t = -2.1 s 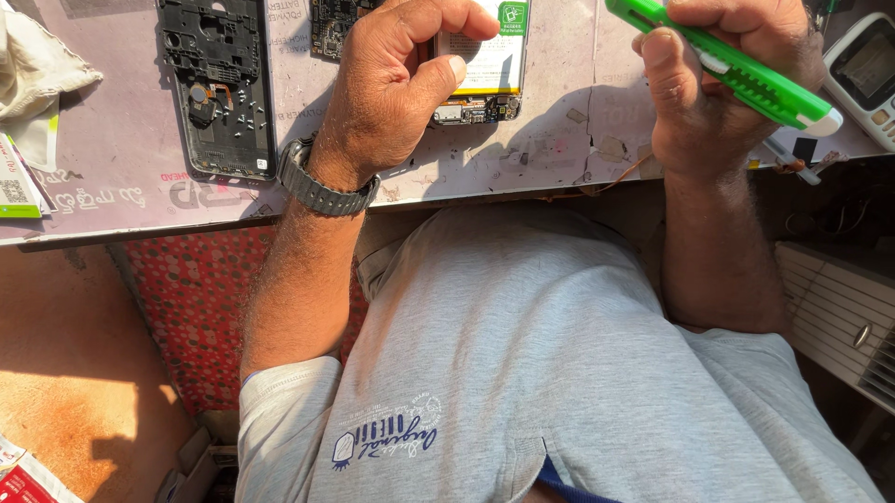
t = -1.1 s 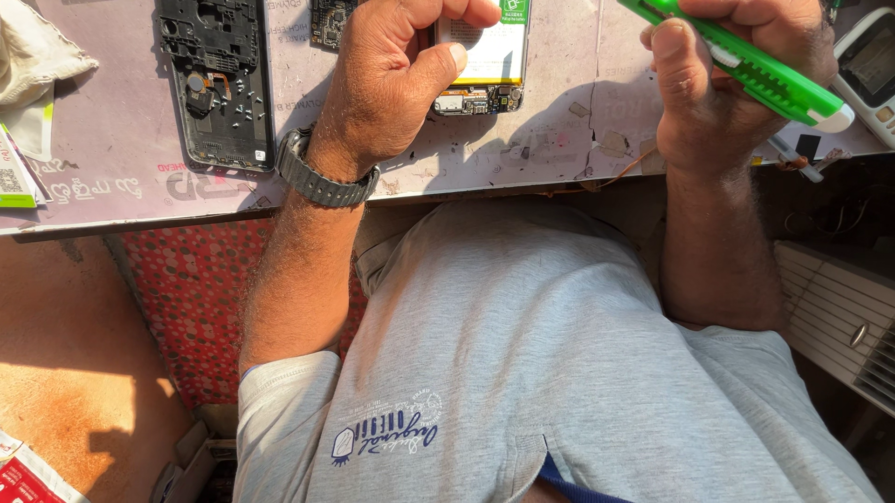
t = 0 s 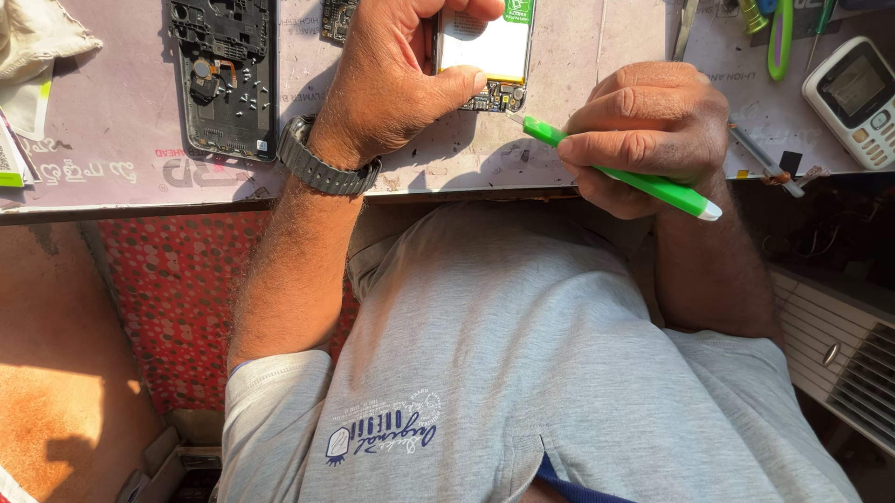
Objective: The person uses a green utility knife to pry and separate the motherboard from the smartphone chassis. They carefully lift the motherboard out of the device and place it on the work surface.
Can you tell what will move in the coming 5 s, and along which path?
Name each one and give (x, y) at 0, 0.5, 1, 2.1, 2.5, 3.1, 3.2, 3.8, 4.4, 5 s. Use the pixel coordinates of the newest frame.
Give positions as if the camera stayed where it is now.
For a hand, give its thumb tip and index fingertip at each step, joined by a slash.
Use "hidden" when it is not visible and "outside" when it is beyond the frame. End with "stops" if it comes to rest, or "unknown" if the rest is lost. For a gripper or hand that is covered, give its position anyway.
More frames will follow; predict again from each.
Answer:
green utility knife: (615, 166) (594, 161) (593, 165) (652, 136) (637, 137) (588, 168) (573, 176) (566, 178) (552, 184) (551, 184)
right hand: (559, 161)/(561, 147) (547, 143)/(543, 145) (540, 152)/(542, 151) (590, 112)/(609, 102) (573, 114)/(591, 104) (533, 145)/(548, 147) (528, 153)/(536, 157) (519, 160)/(530, 160) (515, 178)/(520, 169) (514, 180)/(519, 171)

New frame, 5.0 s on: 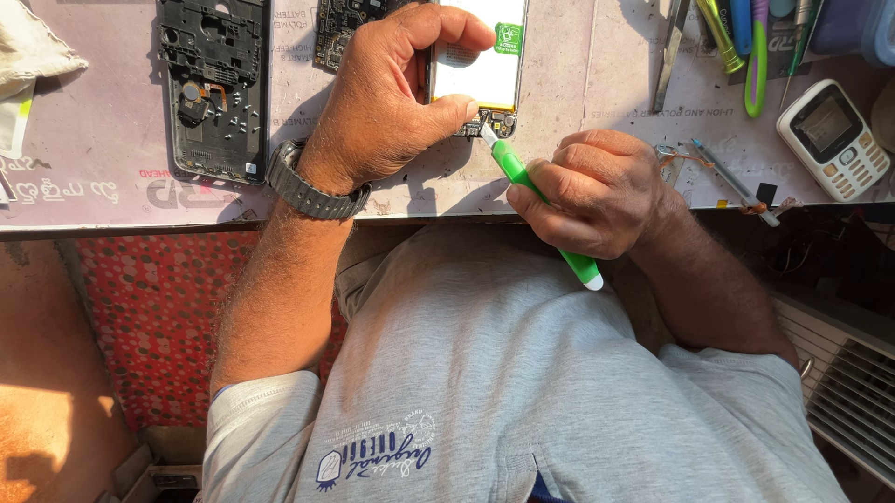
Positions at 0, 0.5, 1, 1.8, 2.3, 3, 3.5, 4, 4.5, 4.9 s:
green utility knife: (543, 208) (542, 204) (590, 203) (569, 199) (552, 202) (564, 225) (552, 207) (536, 208) (541, 206) (542, 218)
left hand: (476, 102)/(487, 43) (476, 104)/(487, 41) (472, 103)/(486, 39) (475, 105)/(487, 42) (471, 104)/(484, 38) (474, 98)/(483, 34) (467, 86)/(481, 38) (466, 86)/(482, 28) (458, 89)/(480, 32) (458, 96)/(484, 22)
right hand: (506, 203)/(512, 195) (505, 198)/(514, 192) (539, 164)/(555, 173) (517, 174)/(544, 186) (508, 189)/(525, 186) (518, 212)/(527, 203) (508, 205)/(513, 188) (505, 206)/(500, 194) (511, 202)/(507, 192) (516, 208)/(517, 202)

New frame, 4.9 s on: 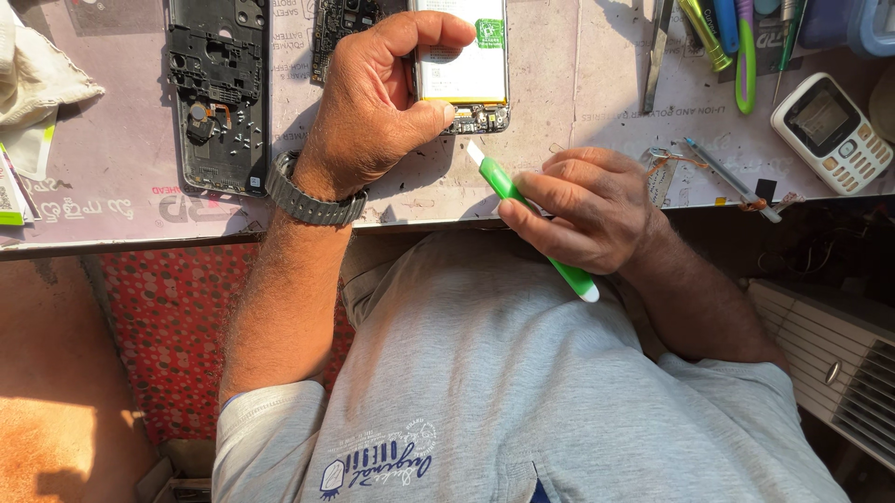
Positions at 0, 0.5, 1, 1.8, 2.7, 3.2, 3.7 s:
green utility knife: (533, 222) (604, 167) (551, 129) stops
small black circuit board: (473, 120) (473, 120) (473, 120) (483, 125) (478, 129) (546, 132) (602, 71)
open smartphone chassis with white battery: (461, 54) (465, 51) (474, 48) (475, 55) (471, 61) (472, 62) (468, 21)
left hand: (447, 107)/(468, 35) (456, 112)/(471, 35) (456, 103)/(474, 44) (460, 104)/(481, 38) (461, 107)/(480, 46) (458, 109)/(481, 48) (468, 73)/(479, 6)
right hand: (507, 213)/(507, 207) (560, 129)/(569, 128) (581, 114)/(572, 91) (511, 142)/(522, 130) (497, 145)/(511, 121) (550, 139)/(562, 121) (621, 61)/(609, 81)

